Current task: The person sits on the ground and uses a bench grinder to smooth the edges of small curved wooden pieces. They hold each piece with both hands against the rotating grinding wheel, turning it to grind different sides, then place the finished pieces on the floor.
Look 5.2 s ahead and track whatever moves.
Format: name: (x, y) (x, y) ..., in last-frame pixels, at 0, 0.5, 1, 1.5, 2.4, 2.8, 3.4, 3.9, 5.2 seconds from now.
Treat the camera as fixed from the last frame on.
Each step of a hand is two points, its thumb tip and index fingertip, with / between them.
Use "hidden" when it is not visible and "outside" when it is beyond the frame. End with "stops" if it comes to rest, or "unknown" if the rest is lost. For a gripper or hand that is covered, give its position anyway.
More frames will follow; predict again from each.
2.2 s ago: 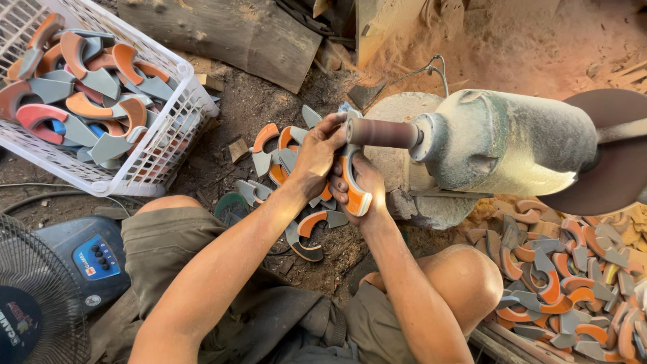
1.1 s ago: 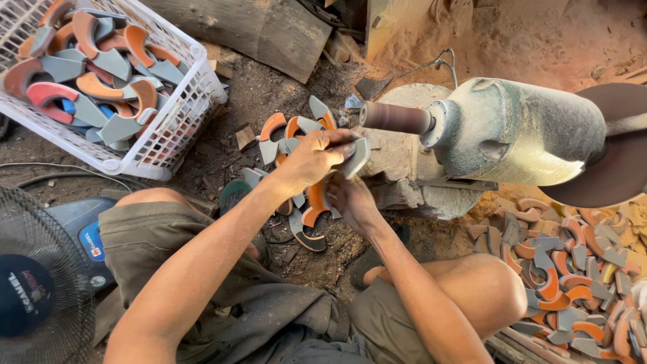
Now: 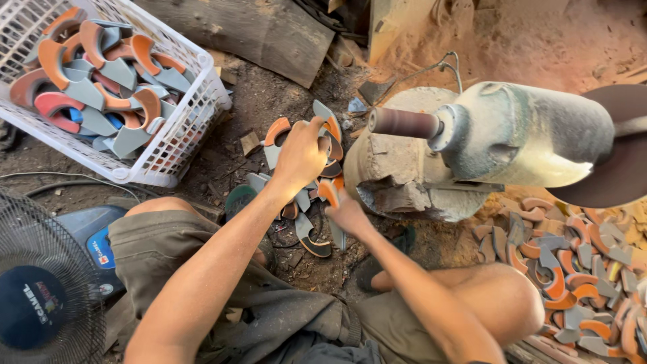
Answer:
orange and gray curved wooden piece: (333, 204) (357, 172) (365, 168) (368, 164) (369, 162) (369, 155) (375, 104) (368, 152) (364, 152)
left hand: (325, 140)/(322, 123) (351, 140)/(359, 139) (362, 146)/(373, 140) (366, 141)/(376, 137) (365, 140)/(376, 136) (363, 121)/(373, 122) (364, 76)/(375, 87) (365, 118)/(373, 118) (359, 118)/(365, 121)
right hand: (329, 211)/(335, 199) (349, 196)/(367, 171) (347, 183)/(349, 187) (347, 178)/(350, 180) (351, 177)/(351, 179) (357, 178)/(356, 184) (363, 144)/(363, 151) (358, 180)/(355, 183) (341, 177)/(335, 179)

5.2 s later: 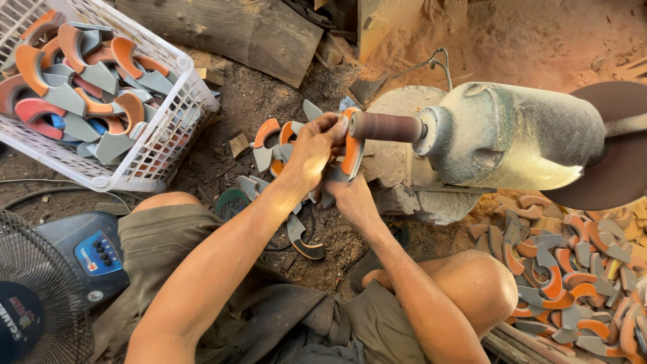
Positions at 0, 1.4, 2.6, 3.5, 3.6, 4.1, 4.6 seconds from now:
orange and gray curved wooden piece: (351, 158) (355, 176) (357, 103) (352, 176) (353, 175) (367, 175) (367, 174)
left hand: (345, 121)/(352, 124) (352, 150)/(361, 149) (342, 76)/(349, 84) (343, 148)/(353, 144) (341, 153)/(352, 145) (351, 155)/(362, 145) (351, 155)/(361, 142)
right hand: (328, 184)/(322, 185) (307, 200)/(307, 183) (331, 142)/(327, 146) (334, 212)/(348, 183) (353, 215)/(376, 175) (384, 184)/(381, 188) (387, 182)/(384, 186)

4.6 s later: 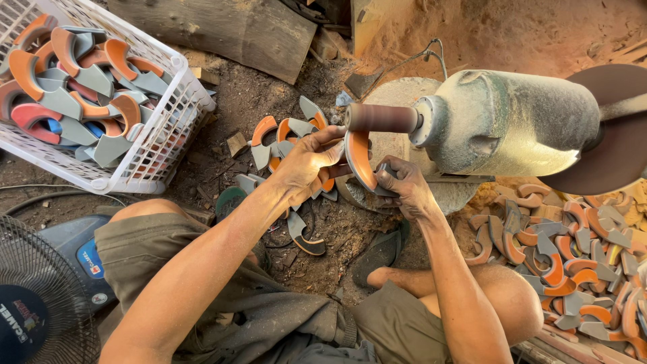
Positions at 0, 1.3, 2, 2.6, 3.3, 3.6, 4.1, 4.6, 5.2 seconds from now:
orange and gray curved wooden piece: (361, 166) (357, 108) (360, 154) (357, 175) (356, 127) (355, 111) (356, 162) (358, 171) (350, 174)
left hand: (344, 147)/(353, 134) (339, 71)/(354, 68) (344, 119)/(355, 110) (342, 149)/(353, 135) (346, 82)/(347, 85) (345, 75)/(347, 75) (342, 125)/(353, 116) (346, 150)/(349, 137) (341, 133)/(356, 128)
right hand: (381, 173)/(379, 178) (367, 128)/(355, 130) (377, 161)/(368, 172) (374, 181)/(364, 181) (358, 138)/(352, 146) (362, 128)/(352, 139) (365, 171)/(353, 175) (391, 174)/(359, 164) (356, 154)/(339, 159)

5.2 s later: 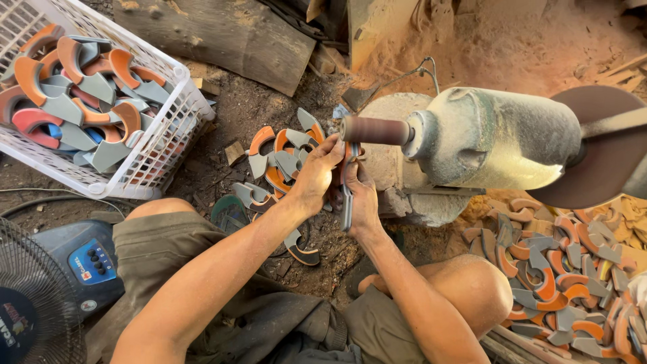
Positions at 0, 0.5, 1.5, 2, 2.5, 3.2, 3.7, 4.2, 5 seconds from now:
orange and gray curved wooden piece: (348, 182) (346, 169) (335, 154) (360, 110) (363, 105) (360, 112) (359, 117) (354, 140) (357, 123)
left hand: (340, 142)/(354, 138) (347, 123)/(358, 121) (330, 123)/(340, 118) (351, 116)/(360, 111) (349, 98)/(361, 101) (349, 124)/(361, 123) (351, 117)/(357, 111) (342, 126)/(351, 129) (356, 119)/(361, 111)
right hand: (354, 163)/(338, 168) (356, 143)/(342, 159) (324, 189)/(330, 189) (339, 151)/(339, 156) (343, 139)/(342, 134) (344, 165)/(345, 161) (350, 159)/(367, 154) (349, 165)/(362, 167) (358, 156)/(366, 155)

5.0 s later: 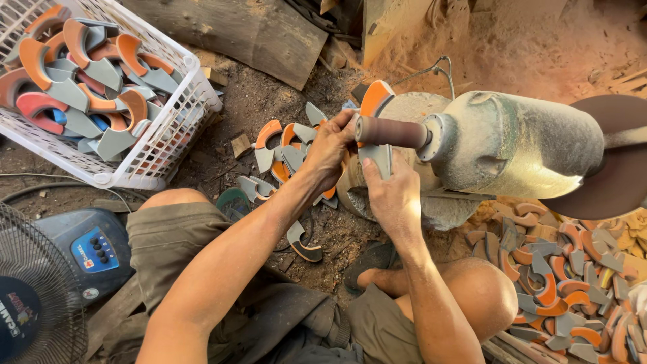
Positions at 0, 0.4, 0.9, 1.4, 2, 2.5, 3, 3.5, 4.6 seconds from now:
orange and gray curved wooden piece: (367, 127) (365, 138) (355, 176) (369, 132) (368, 129) (360, 158) (355, 179) (351, 156) (360, 168)
left hand: (366, 123)/(371, 115) (357, 131)/(365, 129) (341, 160)/(355, 158) (362, 126)/(368, 121) (359, 119)/(362, 124) (348, 143)/(352, 146) (339, 163)/(342, 169) (341, 99)/(354, 109) (356, 106)/(372, 122)
right hand: (368, 162)/(375, 161) (368, 170)/(372, 167) (368, 196)/(367, 197) (365, 159)/(363, 158) (368, 159)/(365, 160) (372, 179)/(370, 174) (372, 195)/(367, 197) (370, 172)/(346, 167) (366, 179)/(352, 169)

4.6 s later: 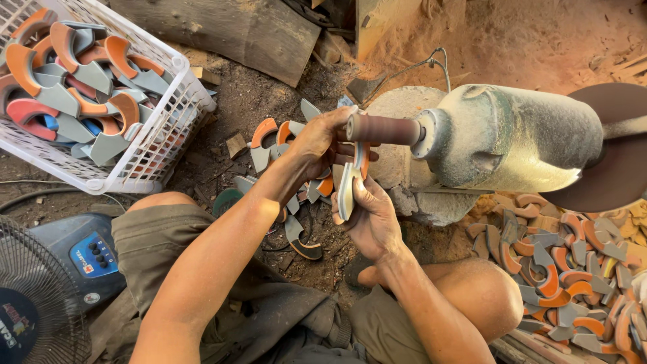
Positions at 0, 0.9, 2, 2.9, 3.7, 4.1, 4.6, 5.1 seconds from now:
orange and gray curved wooden piece: (356, 170) (356, 132) (356, 186) (354, 185) (363, 115) (363, 107) stops
left hand: (349, 107)/(367, 122) (331, 79)/(350, 80) (348, 132)/(370, 145) (351, 139)/(365, 135) (347, 124)/(357, 118) (350, 106)/(362, 106) (350, 108)/(362, 109) (345, 120)/(355, 119)
right hand: (361, 182)/(347, 171) (367, 149)/(353, 141) (355, 195)/(339, 189) (363, 163)/(349, 185) (333, 154)/(334, 157) (333, 139)/(332, 144) (333, 140)/(334, 144) (331, 157)/(333, 159)

